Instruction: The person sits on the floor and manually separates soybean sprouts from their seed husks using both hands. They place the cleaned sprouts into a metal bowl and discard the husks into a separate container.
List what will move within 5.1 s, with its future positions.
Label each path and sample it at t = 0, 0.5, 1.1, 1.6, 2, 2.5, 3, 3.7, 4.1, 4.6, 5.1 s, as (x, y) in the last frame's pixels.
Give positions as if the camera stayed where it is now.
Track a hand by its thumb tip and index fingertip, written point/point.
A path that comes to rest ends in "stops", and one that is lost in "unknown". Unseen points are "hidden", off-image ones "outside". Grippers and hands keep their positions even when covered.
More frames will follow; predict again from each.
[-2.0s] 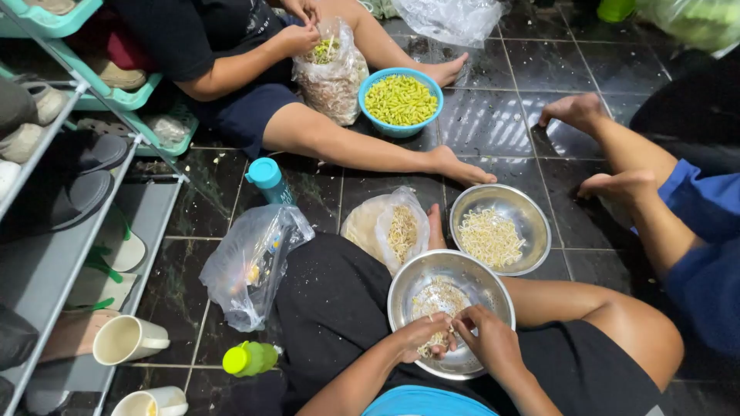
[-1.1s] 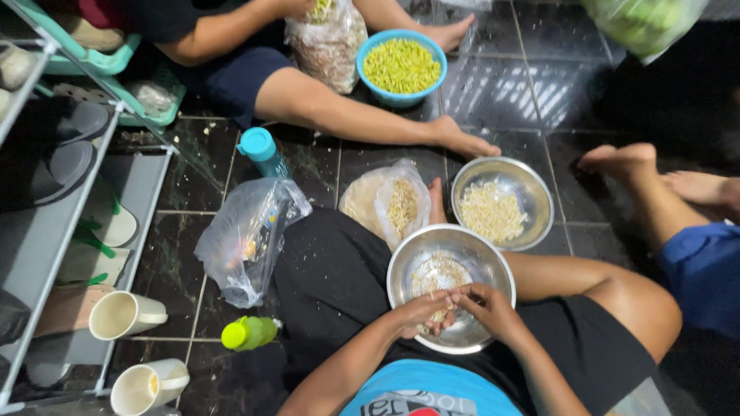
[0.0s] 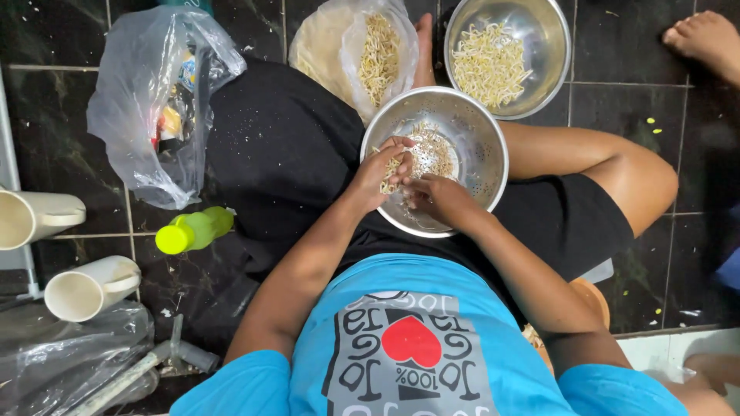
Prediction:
handful of soybean sprouts: (392, 172) (384, 172) (388, 179) (402, 188) (406, 190) (405, 194) (414, 200) (408, 199) (405, 198) (407, 201) (399, 188)
left hand: (402, 149)/(410, 144) (396, 147)/(402, 146) (405, 155)/(405, 155) (420, 169)/(423, 166) (430, 165)/(430, 169) (431, 171)/(433, 176) (437, 185)/(429, 190) (440, 177)/(435, 184) (437, 178)/(422, 185) (439, 172)/(425, 184) (411, 164)/(424, 165)
right hand: (416, 202)/(411, 198) (404, 201)/(402, 183) (437, 162)/(432, 146) (439, 163)/(434, 161) (441, 161)/(434, 157) (438, 171)/(438, 171) (442, 181)/(439, 182) (442, 176)/(436, 178) (443, 181)/(440, 181) (459, 179)/(451, 184) (510, 123)/(515, 104)

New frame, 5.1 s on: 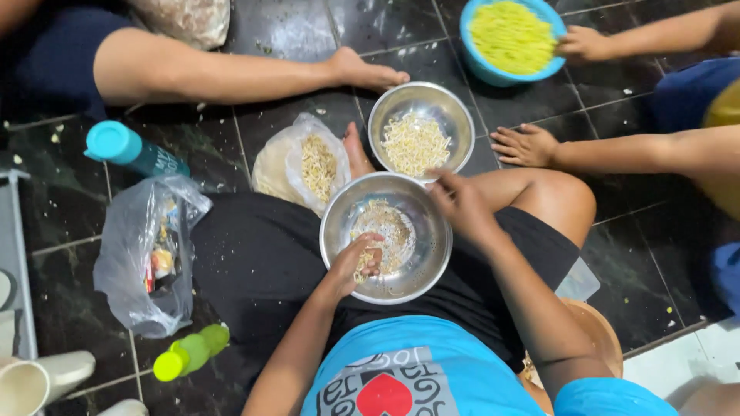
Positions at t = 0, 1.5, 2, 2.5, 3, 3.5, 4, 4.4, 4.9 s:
left hand: (368, 240)/(381, 238) (373, 238)/(389, 245) (386, 250)/(391, 259) (383, 250)/(389, 258) (381, 246)/(386, 253) (380, 247)/(386, 253) (382, 251)/(389, 257) (382, 250)/(388, 256) (382, 249)/(390, 251)
right hand: (426, 188)/(426, 173) (391, 244)/(387, 231) (390, 253)/(386, 237) (391, 261)/(384, 249) (393, 247)/(392, 242) (393, 247)/(395, 246) (393, 250)/(396, 253) (405, 236)/(408, 249) (391, 245)/(388, 239)

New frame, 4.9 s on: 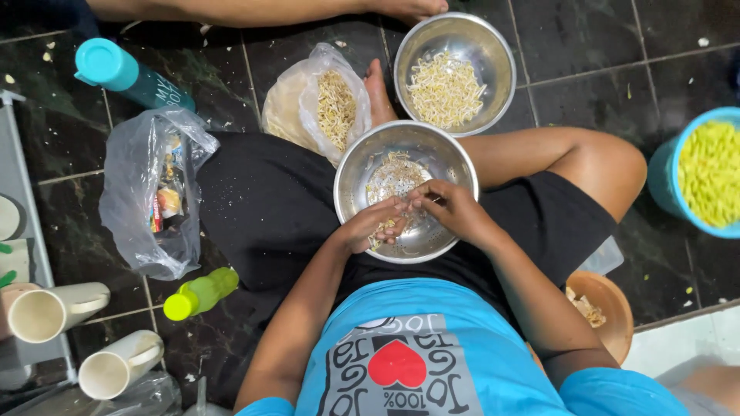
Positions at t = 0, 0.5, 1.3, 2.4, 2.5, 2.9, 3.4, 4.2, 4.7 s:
left hand: (401, 206)/(409, 209) (373, 195)/(393, 189) (380, 188)/(406, 185) (399, 202)/(415, 203) (400, 203)/(414, 201) (405, 208)/(415, 217) (403, 205)/(410, 215) stops
right hand: (413, 204)/(409, 196) (391, 210)/(383, 194) (397, 207)/(392, 194) (409, 201)/(406, 200) (405, 205)/(403, 201) (413, 207)/(409, 194) (409, 200)/(407, 194) (429, 199)/(424, 182) (410, 206)/(412, 204)

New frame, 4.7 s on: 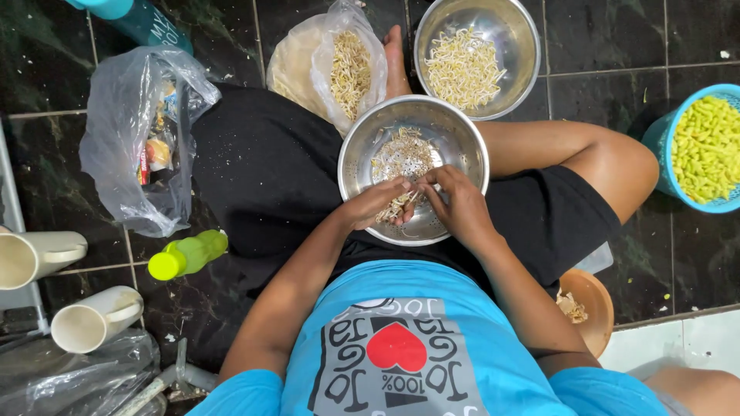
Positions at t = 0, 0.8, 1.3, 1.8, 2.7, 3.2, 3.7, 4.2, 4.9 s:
left hand: (411, 182)/(416, 193) (416, 193)/(416, 201) (417, 199)/(417, 210) (419, 193)/(421, 204) (406, 184)/(414, 191) (407, 185)/(418, 181) (407, 187)/(423, 188) (409, 190)/(416, 201) (409, 185)/(418, 195)
right hand: (420, 187)/(421, 185) (419, 192)/(420, 189) (427, 192)/(418, 198) (416, 200)/(415, 191) (431, 181)/(427, 170) (413, 199)/(416, 196) (429, 187)/(434, 186) (425, 193)/(430, 192) (415, 192)/(416, 185)

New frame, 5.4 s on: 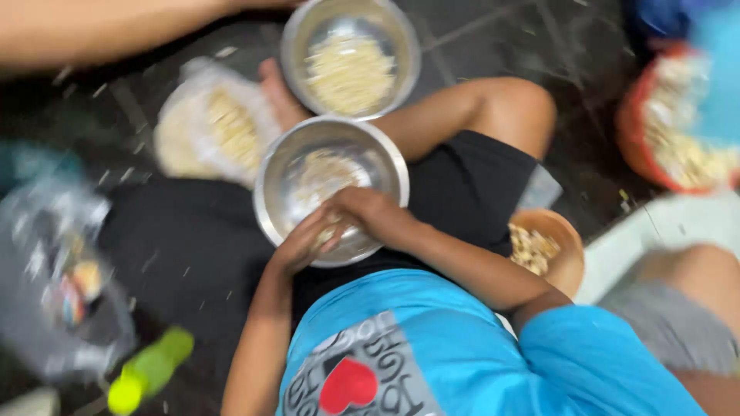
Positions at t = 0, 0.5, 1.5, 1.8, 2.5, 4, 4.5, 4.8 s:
blue plastic basket: (717, 75) (717, 75) (717, 75) (717, 75) (717, 75) (717, 75) outside outside
handful of soybean sprouts: (326, 236) (332, 233) (323, 233) (327, 226) (325, 229) (324, 227) (327, 213) (334, 215)
left hand: (333, 213)/(341, 197) (340, 215)/(332, 230) (331, 212)/(339, 212) (330, 211)/(340, 213) (333, 213)/(341, 214) (331, 203)/(337, 214) (328, 191)/(338, 199) (339, 194)/(343, 204)
right hand: (336, 209)/(329, 205) (338, 210)/(336, 207) (370, 86)/(354, 70) (342, 209)/(333, 199) (338, 215)/(342, 212) (399, 12)/outside outside outside

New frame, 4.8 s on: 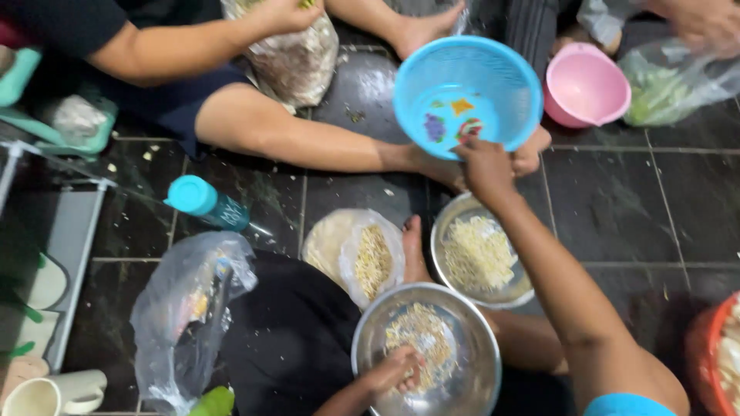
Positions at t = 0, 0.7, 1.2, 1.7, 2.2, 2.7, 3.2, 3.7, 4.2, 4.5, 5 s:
blue plastic basket: (467, 97) hidden hidden (400, 146) (400, 146) (400, 146) hidden hidden hidden hidden hidden
handful of soybean sprouts: (408, 370) (411, 372) (399, 376) (392, 391) (394, 393) (403, 406) (403, 408) (402, 410) (397, 402) (396, 399) (399, 404)
left hand: (423, 354)/(421, 364) (416, 350)/(430, 353) (393, 340)/(413, 329) (397, 356)/(407, 338) (403, 361)/(414, 361) (420, 381)/(422, 381) (418, 383)/(424, 390) (417, 386)/(424, 397) (398, 359)/(427, 368) (397, 351)/(416, 348) (397, 353)/(425, 352)
right hand: (460, 162)/(450, 152) (449, 294)/(446, 278) (401, 382)/(398, 368) (403, 398)/(405, 396) (421, 379)/(423, 379) (424, 379)/(424, 372) (435, 365)/(431, 351) (416, 393)/(415, 382) (496, 331)/(507, 303) (401, 410)/(398, 394) (413, 403)/(406, 392)

